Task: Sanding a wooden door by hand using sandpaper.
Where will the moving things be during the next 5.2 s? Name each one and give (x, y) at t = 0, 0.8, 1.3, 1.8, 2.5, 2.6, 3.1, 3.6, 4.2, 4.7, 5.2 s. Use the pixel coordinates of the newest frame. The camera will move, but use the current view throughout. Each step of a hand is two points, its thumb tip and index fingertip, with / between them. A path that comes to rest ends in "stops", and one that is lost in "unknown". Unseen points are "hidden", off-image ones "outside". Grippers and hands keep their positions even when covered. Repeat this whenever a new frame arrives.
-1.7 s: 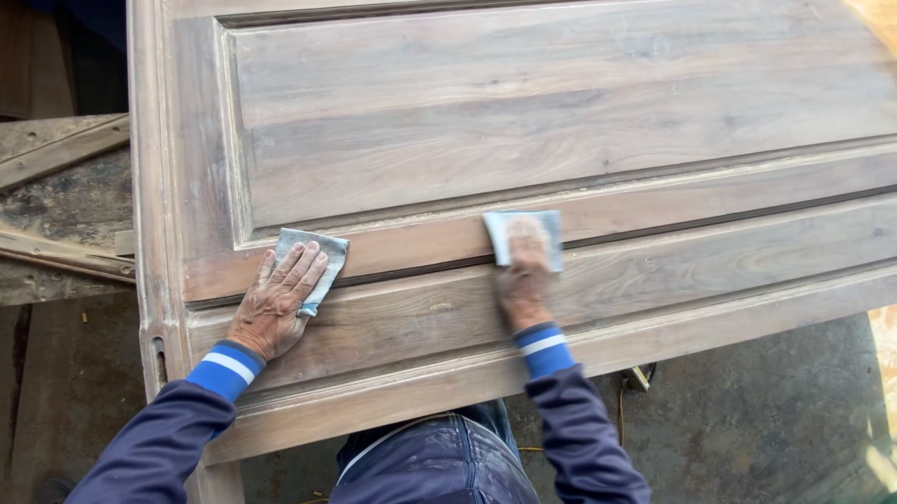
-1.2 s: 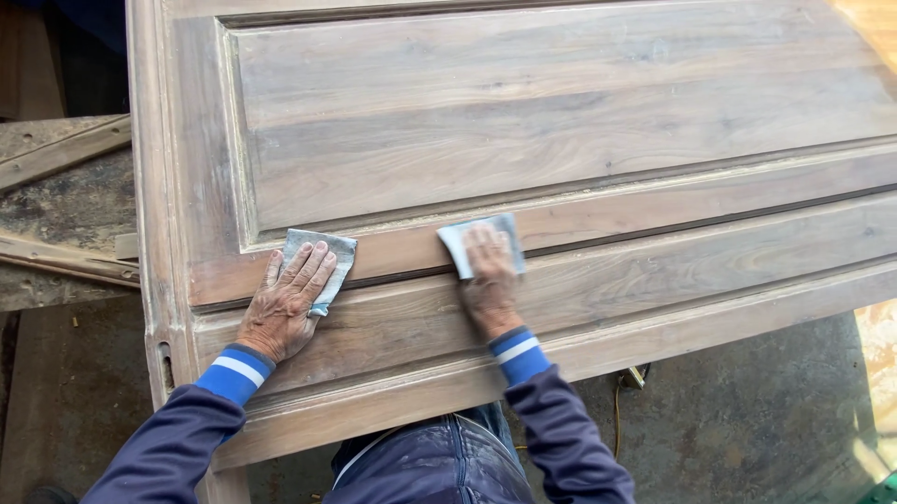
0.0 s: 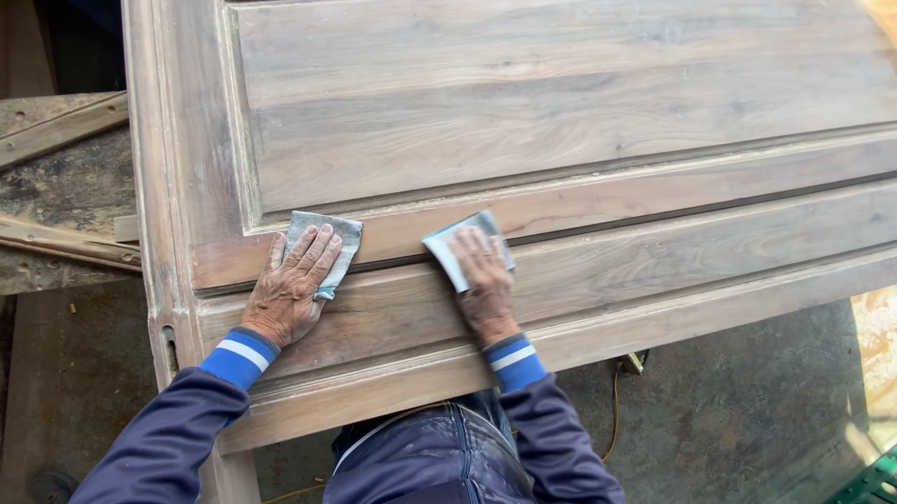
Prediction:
folded blue-gray sandpaper: (322, 249) (503, 274) (674, 223) (665, 223) (653, 226) (671, 221) (632, 231) (633, 236) (343, 293) (370, 275) (426, 272)
folded blue-gray sandpaper: (468, 249) (677, 264) (762, 259) (802, 260) (807, 262) (808, 261) (807, 255) (691, 284) (690, 294) (692, 287) (688, 286)
left hand: (327, 286)/(338, 239) (501, 300)/(517, 264) (690, 229)/(686, 216) (666, 227)/(667, 220) (663, 226)/(660, 220) (669, 220)/(667, 217) (629, 231)/(624, 229) (640, 237)/(635, 234) (343, 293)/(343, 292) (360, 278)/(368, 270) (421, 275)/(424, 265)
right hand: (468, 266)/(454, 236) (666, 271)/(676, 261) (755, 266)/(765, 259) (788, 264)/(797, 254) (794, 269)/(800, 259) (794, 268)/(800, 259) (797, 260)/(805, 253) (666, 285)/(675, 270) (675, 296)/(682, 288) (679, 292)/(680, 285) (676, 292)/(676, 283)

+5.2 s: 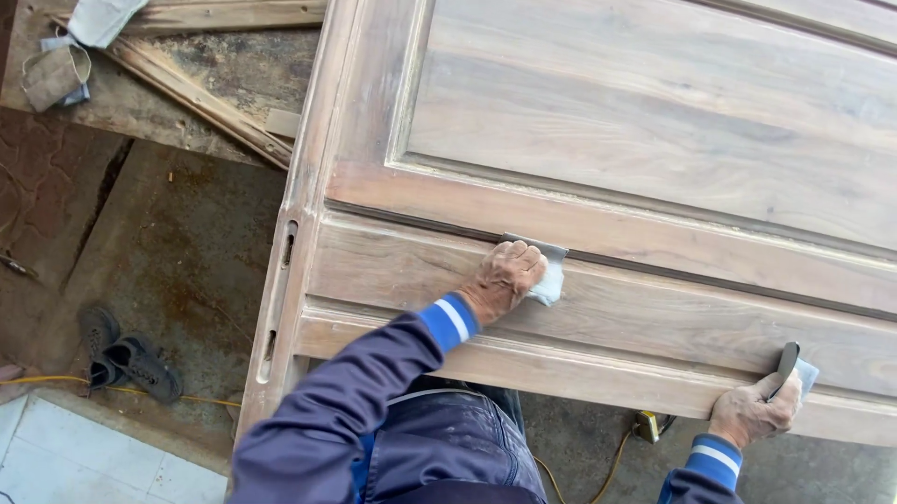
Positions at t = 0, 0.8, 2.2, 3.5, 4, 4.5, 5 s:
folded blue-gray sandpaper: (540, 269) (568, 275) (794, 310) (870, 318) (715, 294) (606, 280) (482, 263)
folded blue-gray sandpaper: (796, 375) (801, 383) (874, 407) (884, 412) (883, 414) (871, 409) (794, 406)
left hand: (534, 270)/(539, 262) (558, 273)/(561, 273) (787, 309)/(787, 305) (856, 317)/(842, 317) (697, 289)/(717, 292) (604, 277)/(607, 279) (478, 263)/(477, 270)
right hand: (781, 377)/(782, 368) (784, 380)/(798, 366) (848, 402)/(865, 390) (856, 408)/(876, 395) (854, 407)/(871, 396) (844, 408)/(859, 409) (761, 390)/(766, 381)

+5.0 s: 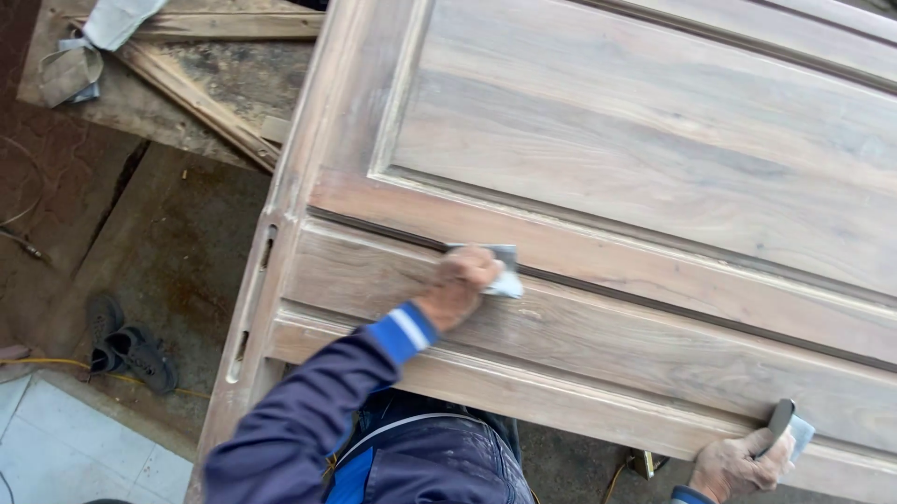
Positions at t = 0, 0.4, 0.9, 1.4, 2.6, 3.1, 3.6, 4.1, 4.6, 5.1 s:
folded blue-gray sandpaper: (492, 269) (335, 222) (500, 277) (516, 233) (749, 302) (747, 304) (358, 196) (375, 227) (375, 287) (368, 284)
folded blue-gray sandpaper: (790, 431) (755, 380) (603, 321) (614, 265) outside outside outside (643, 265) (307, 178) (311, 183)
left hand: (488, 269)/(487, 276) (322, 219)/(330, 216) (488, 277)/(494, 282) (512, 262)/(537, 229) (726, 313)/(764, 295) (753, 329)/(770, 297) (396, 211)/(368, 183) (388, 251)/(388, 213) (372, 318)/(385, 277) (368, 320)/(379, 278)
right hand: (758, 413)/(764, 405) (738, 384)/(750, 374) (590, 332)/(595, 303) (599, 302)/(606, 245) outside outside outside (616, 270)/(621, 245) (332, 193)/(273, 181) (335, 195)/(287, 191)

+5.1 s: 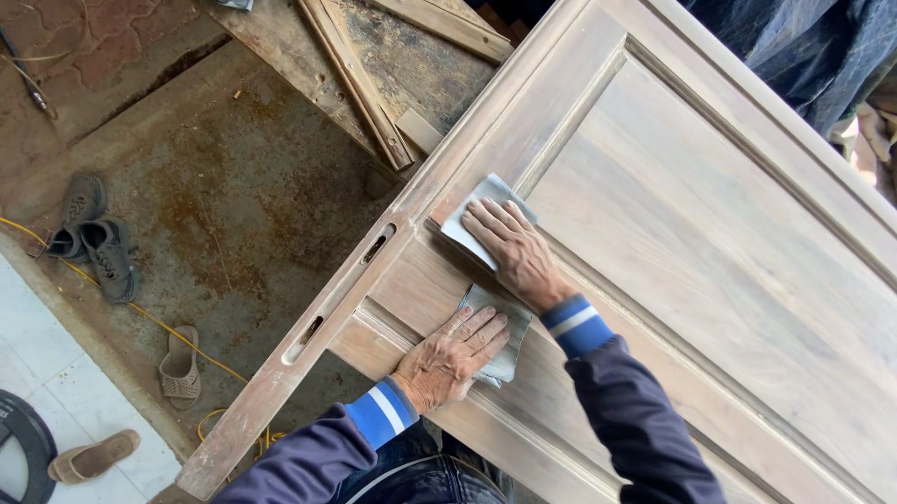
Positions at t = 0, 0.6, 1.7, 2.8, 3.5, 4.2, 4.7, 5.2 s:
folded blue-gray sandpaper: (492, 333) (494, 346) (508, 339) (502, 342) (503, 362) (423, 305) (413, 315) (420, 302)
folded blue-gray sandpaper: (489, 221) (521, 246) (737, 462) outside outside (606, 411) (599, 410) (591, 383)
left hand: (477, 365)/(506, 333) (472, 375)/(511, 342) (482, 368)/(531, 346) (480, 371)/(520, 352) (489, 388)/(524, 368) (403, 321)/(442, 303) (392, 343)/(429, 311) (431, 339)/(438, 301)
right hand: (503, 241)/(466, 217) (526, 271)/(502, 234) (712, 461)/(743, 446) outside outside (584, 414)/(609, 393) (586, 419)/(589, 391) (583, 402)/(572, 371)

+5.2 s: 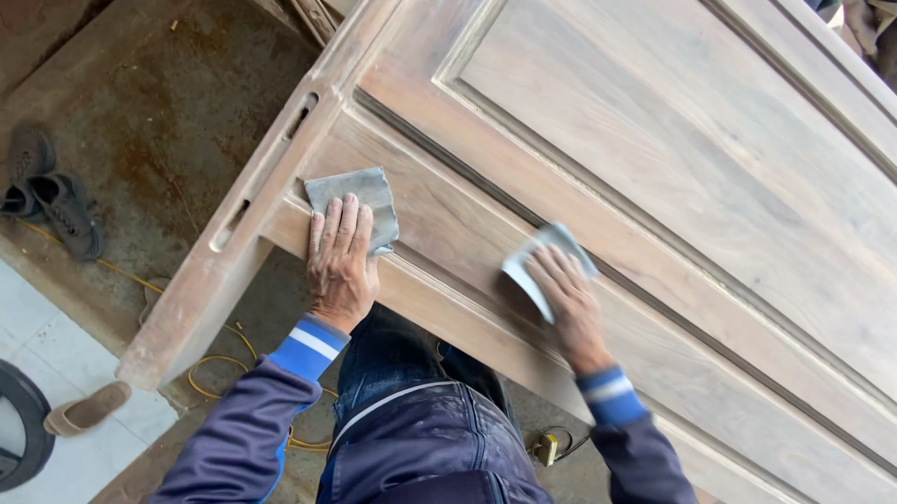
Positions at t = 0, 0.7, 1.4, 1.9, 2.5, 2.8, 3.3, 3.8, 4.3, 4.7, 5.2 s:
folded blue-gray sandpaper: (352, 210) (348, 264) (298, 180) (302, 157) (345, 209) (403, 267) (518, 327) (639, 396) (625, 388) (633, 394) (644, 402)
folded blue-gray sandpaper: (549, 270) (512, 290) (390, 291) (458, 313) (628, 419) (499, 336) (569, 386) (663, 460) (754, 500) outside (705, 466)
left hand: (373, 249)/(370, 205) (375, 283)/(354, 257) (295, 216)/(304, 177) (294, 196)/(308, 168) (334, 252)/(362, 216) (392, 302)/(423, 275) (497, 354)/(551, 338) (606, 421)/(661, 420) (598, 416)/(640, 411) (604, 417)/(650, 418) (613, 427)/(662, 425)
right hand: (546, 293)/(527, 260) (515, 310)/(482, 286) (385, 310)/(366, 276) (439, 329)/(443, 295) (612, 411)/(633, 398) (480, 344)/(495, 318) (555, 397)/(583, 376) (678, 463)/(679, 458) (758, 497)/(769, 503) outside (708, 470)/(687, 447)

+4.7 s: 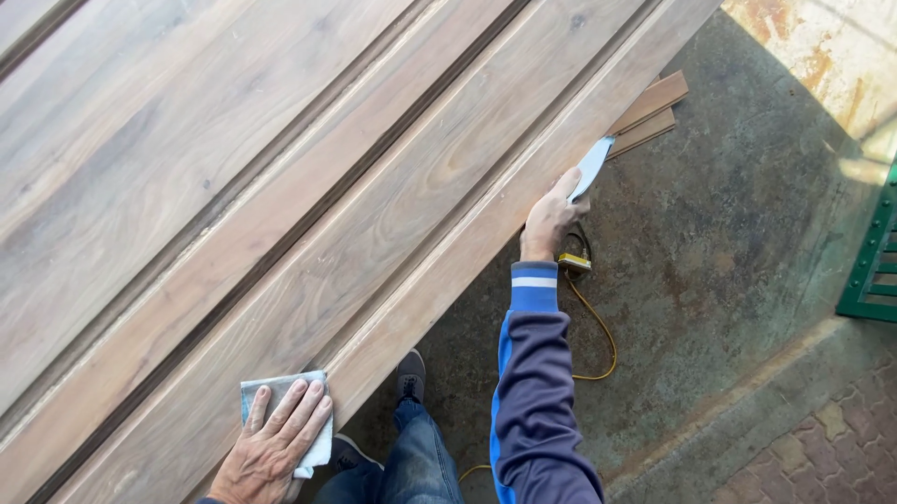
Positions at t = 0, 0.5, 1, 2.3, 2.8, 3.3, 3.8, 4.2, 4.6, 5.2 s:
folded blue-gray sandpaper: (286, 417) (272, 432) outside outside outside outside outside outside outside outside
folded blue-gray sandpaper: (590, 167) (438, 318) outside outside outside outside outside outside outside outside
left hand: (314, 453)/(328, 399) (305, 469)/(312, 411) outside outside outside outside outside outside outside outside
right hand: (568, 180)/(575, 199) (424, 334)/(426, 317) outside/(282, 492) outside outside outside outside outside outside outside

